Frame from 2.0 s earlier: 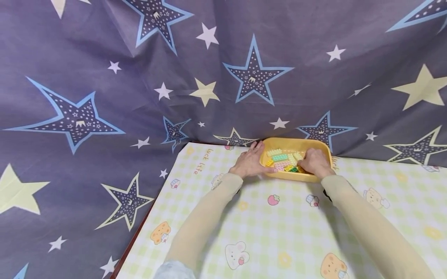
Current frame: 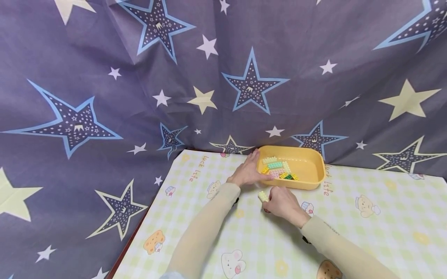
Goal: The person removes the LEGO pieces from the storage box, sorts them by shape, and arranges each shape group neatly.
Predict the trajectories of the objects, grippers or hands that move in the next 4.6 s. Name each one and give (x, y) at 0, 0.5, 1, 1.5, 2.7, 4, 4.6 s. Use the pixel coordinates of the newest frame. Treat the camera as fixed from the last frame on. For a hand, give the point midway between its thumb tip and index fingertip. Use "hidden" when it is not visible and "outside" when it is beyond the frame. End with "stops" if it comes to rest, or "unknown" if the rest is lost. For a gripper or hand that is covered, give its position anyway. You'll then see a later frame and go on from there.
right hand: (262, 206) (259, 209) (271, 188) (259, 209) (283, 172) (285, 170) (280, 177)

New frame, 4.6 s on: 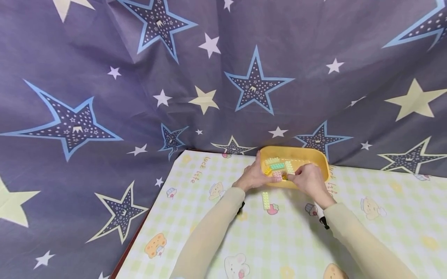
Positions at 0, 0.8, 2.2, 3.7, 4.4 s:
pale yellow long brick: (290, 168) (286, 183) (278, 200) stops
right hand: (284, 178) (282, 194) (272, 211) (281, 164) (276, 166)

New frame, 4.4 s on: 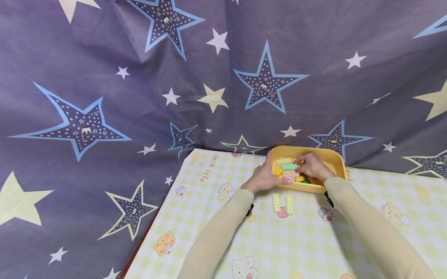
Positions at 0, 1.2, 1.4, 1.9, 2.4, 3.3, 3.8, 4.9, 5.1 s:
mint green long brick: (289, 167) (301, 174) (304, 180) (307, 194) (307, 203) (304, 204) stops
right hand: (288, 167) (300, 178) (303, 184) (305, 199) (306, 208) (299, 218) (300, 188) (282, 162) (282, 162)

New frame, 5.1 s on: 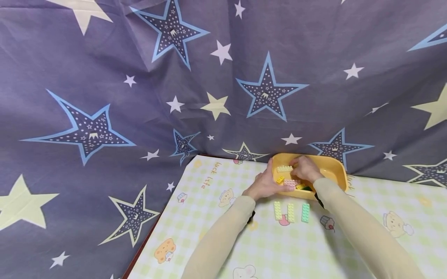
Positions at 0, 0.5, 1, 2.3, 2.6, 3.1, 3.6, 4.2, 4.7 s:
pale yellow long brick: (284, 168) (285, 169) (287, 170) (306, 180) (309, 184) (314, 195) (320, 204) (323, 211) (322, 213)
right hand: (284, 169) (284, 171) (287, 172) (304, 185) (307, 190) (313, 201) (319, 210) (322, 218) (321, 221)

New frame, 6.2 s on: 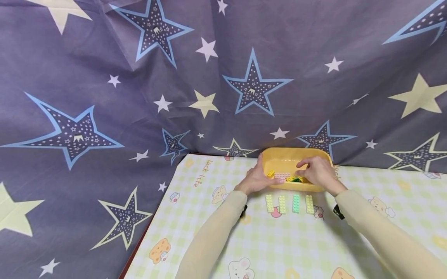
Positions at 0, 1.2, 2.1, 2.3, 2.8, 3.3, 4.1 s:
peach pink long brick: (282, 175) (282, 170) (285, 167) (285, 166) (288, 168) (296, 171) (311, 184)
right hand: (290, 170) (281, 170) (283, 169) (283, 168) (286, 171) (294, 176) (309, 189)

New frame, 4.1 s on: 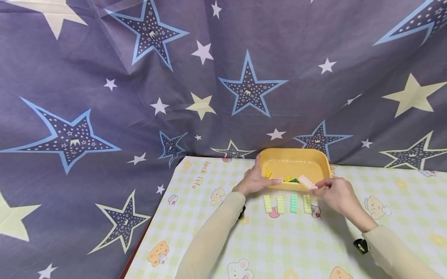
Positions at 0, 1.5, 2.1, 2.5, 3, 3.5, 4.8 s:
peach pink long brick: (307, 184) (323, 204) stops
light pink long brick: (278, 181) (278, 181) (278, 181) (278, 181) (278, 181) (275, 176) (291, 167)
right hand: (306, 189) (321, 213) (308, 181) (281, 174) (274, 177) (273, 172) (290, 171)

